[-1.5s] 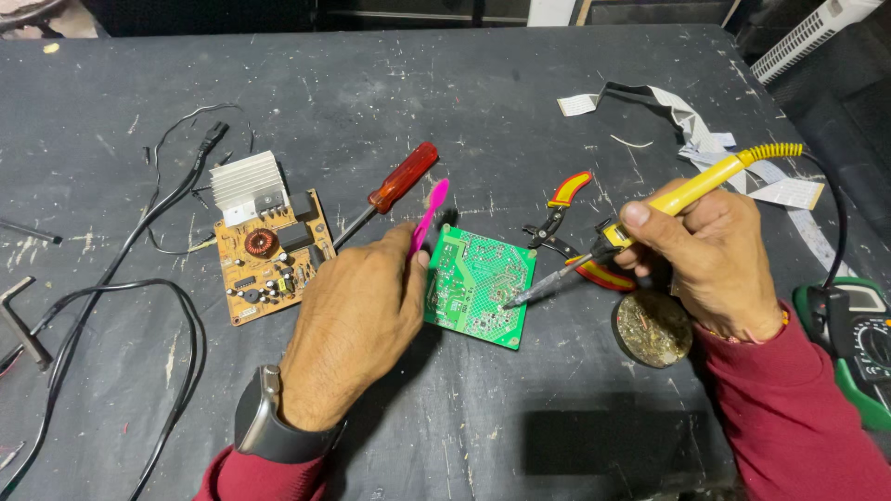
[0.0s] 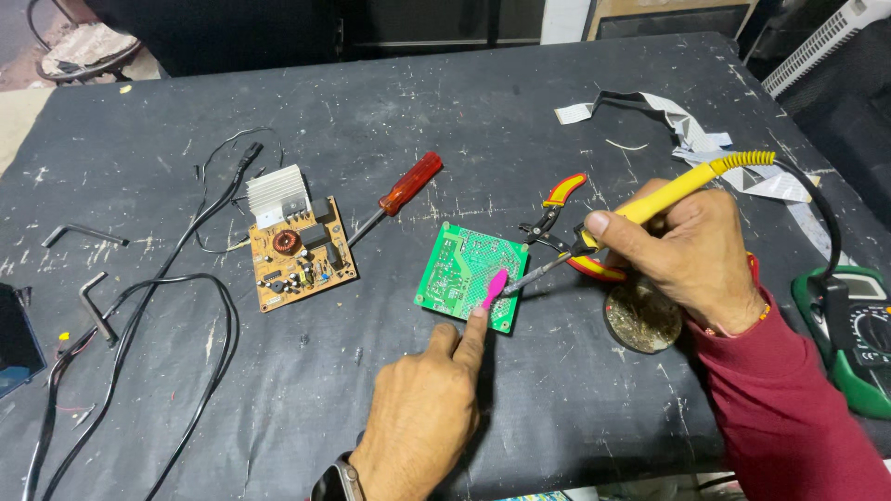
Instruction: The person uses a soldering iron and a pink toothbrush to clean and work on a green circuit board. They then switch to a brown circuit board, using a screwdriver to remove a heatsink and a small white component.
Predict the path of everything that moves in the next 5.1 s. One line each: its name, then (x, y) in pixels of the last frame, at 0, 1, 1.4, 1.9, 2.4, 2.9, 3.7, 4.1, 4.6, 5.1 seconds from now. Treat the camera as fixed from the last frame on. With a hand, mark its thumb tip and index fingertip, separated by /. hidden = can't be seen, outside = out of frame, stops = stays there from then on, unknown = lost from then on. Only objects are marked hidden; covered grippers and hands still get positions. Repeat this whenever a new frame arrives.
yellow soldering iron: (633, 213) (655, 225) (652, 223) (646, 214) (644, 212) (647, 213) (752, 189) (672, 205) (658, 204) (658, 203)
pink toothbrush: (483, 309) (401, 344) (447, 266) (416, 259) (446, 266) (458, 332) (480, 244) (448, 257) (450, 265) (459, 273)
green circuit board: (472, 277) (472, 277) (488, 297) (484, 284) (485, 282) (485, 282) (494, 284) (486, 281) stops
left hand: (453, 386)/(475, 305) (421, 393)/(393, 315) (491, 345)/(430, 242) (439, 295)/(399, 241) (444, 313)/(436, 268) (432, 395)/(439, 345) (426, 299)/(464, 249) (426, 302)/(434, 268) (423, 314)/(437, 275) (423, 325)/(447, 284)
right hand: (596, 221)/(611, 233) (627, 223)/(636, 237) (624, 226)/(631, 239) (618, 213)/(629, 229) (614, 212)/(626, 230) (615, 214)/(631, 231) (753, 172)/(747, 192) (645, 201)/(651, 216) (628, 205)/(637, 219) (629, 209)/(635, 220)

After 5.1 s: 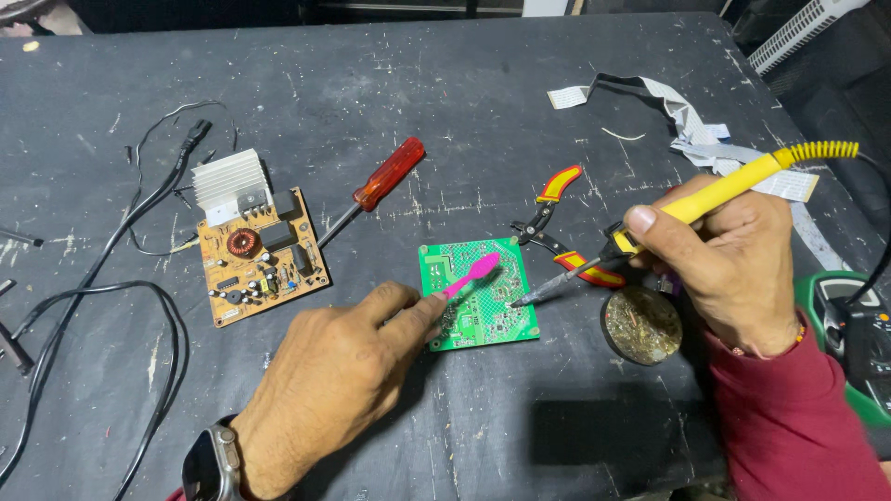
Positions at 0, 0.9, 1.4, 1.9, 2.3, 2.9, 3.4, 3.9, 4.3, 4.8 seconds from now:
yellow soldering iron: (671, 214) (790, 194) (721, 218) (705, 218) (695, 218) (693, 217) (693, 227) (774, 215) (747, 231) (727, 231)
pink toothbrush: (452, 289) (520, 254) (461, 256) (460, 249) (461, 248) (487, 280) (518, 328) (493, 436) (467, 281) (435, 245)
green circuit board: (479, 294) (502, 300) (502, 297) (497, 298) (495, 298) (493, 309) (493, 309) (493, 309) (506, 330) (478, 294)
left hand: (412, 348)/(439, 302) (492, 293)/(505, 261) (523, 369)/(456, 246) (509, 381)/(453, 240) (510, 383)/(453, 240) (459, 360)/(484, 282) (504, 399)/(507, 331) (479, 475)/(468, 450) (514, 402)/(474, 240) (501, 372)/(418, 213)
right hand: (640, 219)/(644, 231) (830, 171)/(814, 197) (700, 207)/(698, 234) (676, 213)/(677, 231) (667, 213)/(672, 232) (667, 215)/(670, 231) (666, 220)/(669, 237) (764, 204)/(752, 230) (728, 220)/(722, 246) (708, 231)/(699, 239)

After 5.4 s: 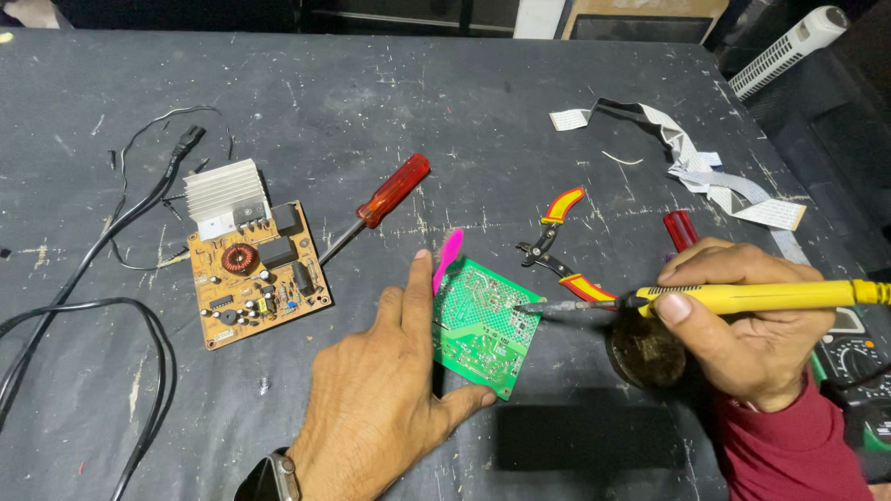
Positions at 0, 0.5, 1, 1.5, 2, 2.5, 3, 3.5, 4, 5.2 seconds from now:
yellow soldering iron: (703, 299) (691, 345) (685, 369) (690, 363) (688, 372) (702, 388) (865, 345) (870, 303) (777, 344) (739, 346)
pink toothbrush: (439, 278) (438, 281) (442, 291) (450, 342) (481, 316) (500, 351) (511, 404) (540, 305) (429, 273) (444, 294)
green circuit board: (482, 326) (480, 324) (478, 330) (478, 330) (478, 330) (478, 330) (561, 398) (538, 383) (495, 353) (492, 345)
left hand: (491, 404)/(413, 254) (484, 394)/(416, 262) (425, 351)/(427, 274) (448, 410)/(434, 333) (442, 399)/(459, 311) (471, 415)/(479, 357) (510, 433)/(503, 405) (541, 457)/(535, 270) (449, 321)/(417, 257) (447, 341)/(428, 277)
right hand: (666, 292)/(678, 280) (633, 329)/(652, 309) (620, 351)/(636, 334) (630, 349)/(642, 335) (634, 359)/(645, 348) (641, 373)/(653, 362) outside/(888, 335) outside/(886, 292) (749, 330)/(749, 319) (699, 329)/(701, 322)

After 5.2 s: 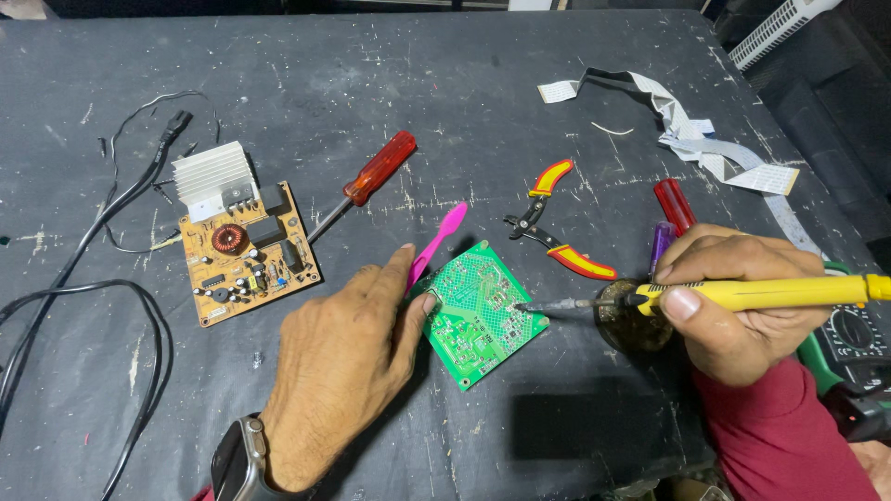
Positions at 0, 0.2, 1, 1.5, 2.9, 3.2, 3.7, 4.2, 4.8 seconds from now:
yellow soldering iron: (710, 295) (705, 293) (695, 245) (690, 255) (699, 277) (686, 246) (679, 240) (677, 245) (728, 250)
pink toothbrush: (425, 259) (425, 258) (424, 245) (485, 303) (496, 368) (492, 368) (497, 364) (493, 352) (510, 347)
left hand: (427, 304)/(409, 243) (432, 308)/(408, 245) (419, 297)/(408, 238) (452, 399)/(476, 303) (486, 464)/(488, 373) (485, 461)/(486, 370) (487, 463)/(489, 369) (483, 448)/(485, 361) (515, 406)/(502, 355)
right hand: (672, 281)/(674, 274) (668, 281)/(668, 276) (677, 245)/(665, 253) (662, 252)/(659, 258) (662, 275)/(663, 280) (658, 241)/(661, 258) (648, 244)/(657, 253) (649, 246)/(656, 259) (699, 241)/(698, 254)

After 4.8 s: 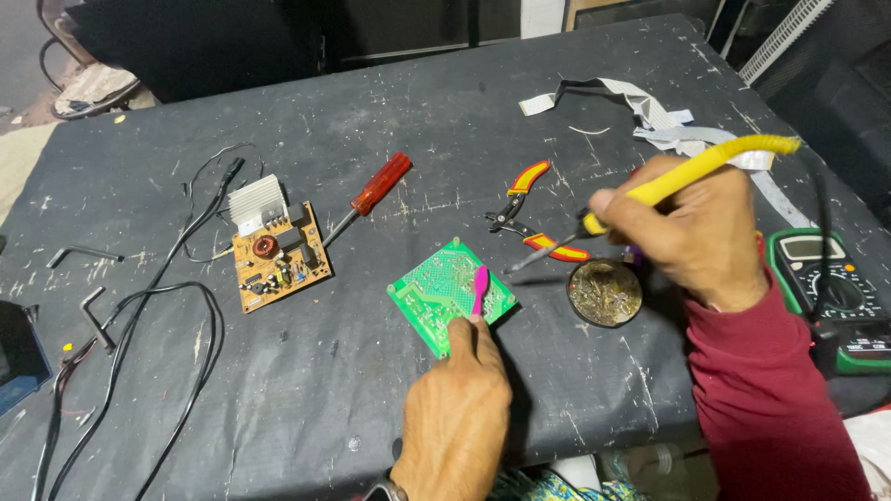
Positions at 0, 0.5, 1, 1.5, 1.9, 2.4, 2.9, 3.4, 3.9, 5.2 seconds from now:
yellow soldering iron: (638, 199) (710, 175) (719, 192) (683, 364) (444, 419) (380, 398) (367, 379) (353, 357) (552, 335) (425, 347)
pink toothbrush: (476, 312) (493, 454) (431, 301) (432, 336) (437, 372) (395, 372) (444, 426) (615, 413) (874, 392) (838, 327)
green circuit board: (451, 298) (451, 298) (483, 347) (491, 293) stops
left hand: (482, 364)/(470, 319) outside/(486, 464) (479, 411)/(418, 267) (428, 377)/(422, 321) (469, 476)/(468, 409) (398, 449)/(428, 424) (385, 423)/(422, 403) (360, 406)/(389, 372) (513, 364)/(534, 317) (379, 397)/(407, 333)
right hand: (609, 194)/(616, 207) (725, 161)/(726, 181) (729, 179)/(722, 194) (654, 397)/(711, 359) (449, 447)/(451, 415) (431, 476)/(438, 408) (467, 494)/(455, 472) outside (794, 371)/(765, 376) (818, 373)/(764, 365)

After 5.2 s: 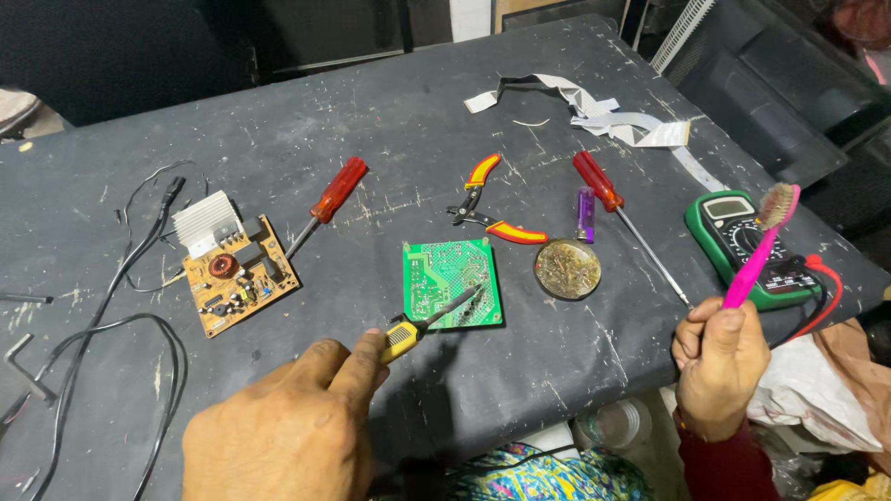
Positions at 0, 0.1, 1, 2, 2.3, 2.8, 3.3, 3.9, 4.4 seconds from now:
yellow soldering iron: (394, 342) (388, 347) (376, 351) (376, 351) (375, 355) (374, 355) (370, 361) (374, 366) (376, 368)
pink toothbrush: (749, 273) (736, 273) (671, 272) (665, 271) (663, 270) (662, 270) (648, 273) (554, 292) (476, 247)
left hand: (353, 399)/(374, 332) (354, 391)/(366, 336) (341, 395)/(349, 354) (336, 402)/(352, 351) (345, 392)/(351, 360) (343, 394)/(353, 354) (344, 380)/(343, 369) (349, 389)/(335, 379) (350, 399)/(336, 371)
right hand: (739, 313)/(698, 316) (728, 311)/(688, 314) (679, 310)/(650, 297) (676, 309)/(648, 298) (675, 310)/(646, 299) (673, 308)/(646, 299) (663, 313)/(647, 304) (588, 318)/(578, 290) (489, 267)/(477, 261)

